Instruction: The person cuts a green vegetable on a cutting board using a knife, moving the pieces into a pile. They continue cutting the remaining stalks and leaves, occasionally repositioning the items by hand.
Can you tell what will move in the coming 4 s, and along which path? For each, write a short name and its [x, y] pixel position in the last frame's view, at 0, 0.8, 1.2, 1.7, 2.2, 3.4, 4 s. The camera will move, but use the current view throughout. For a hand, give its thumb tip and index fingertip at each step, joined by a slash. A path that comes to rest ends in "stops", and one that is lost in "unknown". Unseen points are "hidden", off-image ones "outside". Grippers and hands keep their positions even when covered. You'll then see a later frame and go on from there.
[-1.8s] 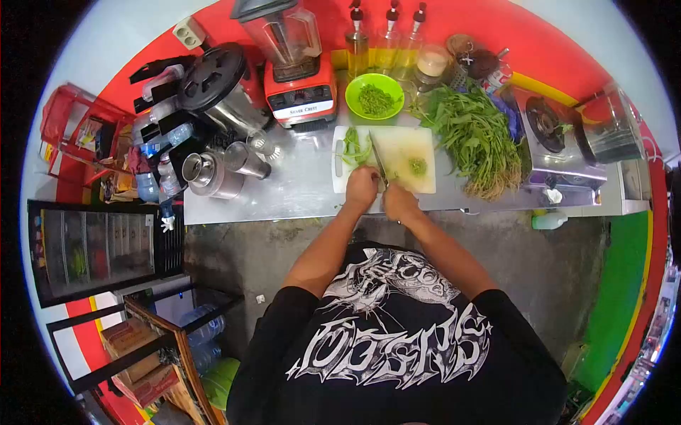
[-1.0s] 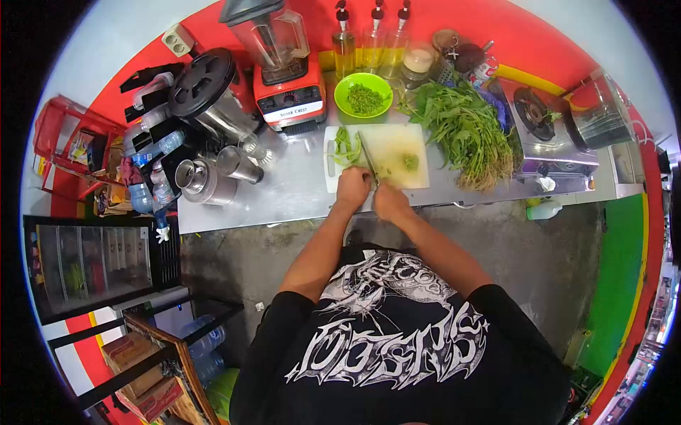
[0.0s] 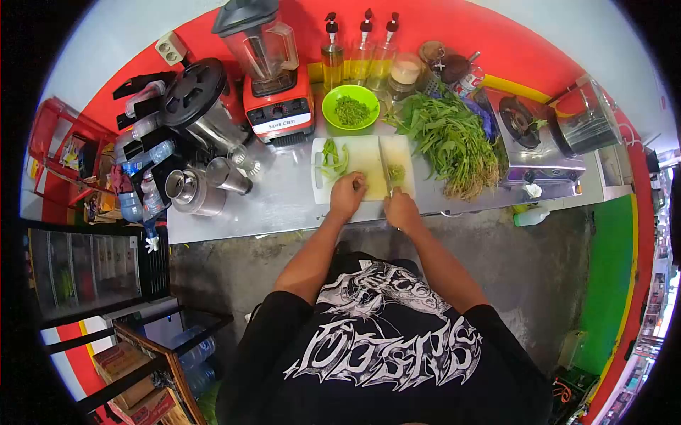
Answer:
kitchen knife: [385, 169] [367, 174] [366, 172] [366, 171] [365, 173] [393, 179] [422, 176]
left hand: [365, 184]/[362, 178] [362, 186]/[363, 181] [363, 185]/[363, 180] [363, 187]/[363, 182] [362, 187]/[361, 183] [319, 159]/[316, 153] [324, 157]/[322, 149]
right hand: [387, 196]/[396, 193] [377, 205]/[380, 200] [375, 203]/[380, 201] [376, 203]/[378, 199] [369, 202]/[377, 200] [398, 204]/[408, 200] [427, 204]/[433, 206]

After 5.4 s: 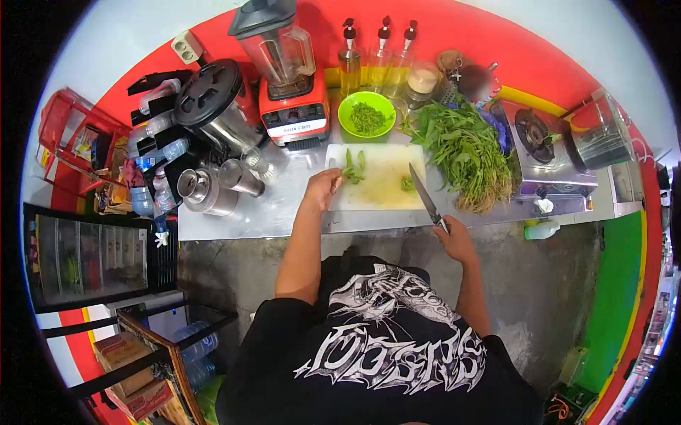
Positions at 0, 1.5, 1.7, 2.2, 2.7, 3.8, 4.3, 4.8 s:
kitchen knife: [427, 199] [394, 185] [393, 179] [391, 181] [390, 181] [389, 182] [387, 180] [385, 176]
green chili pepper: [344, 173] [379, 189] stops
left hand: [337, 168]/[341, 169] [374, 198]/[384, 188] stops
right hand: [434, 227]/[440, 227] [401, 213]/[405, 211] [402, 209]/[404, 202] [399, 212]/[404, 206] [397, 208]/[401, 207] [396, 213]/[400, 210] [394, 214]/[399, 207] [390, 206]/[397, 201]

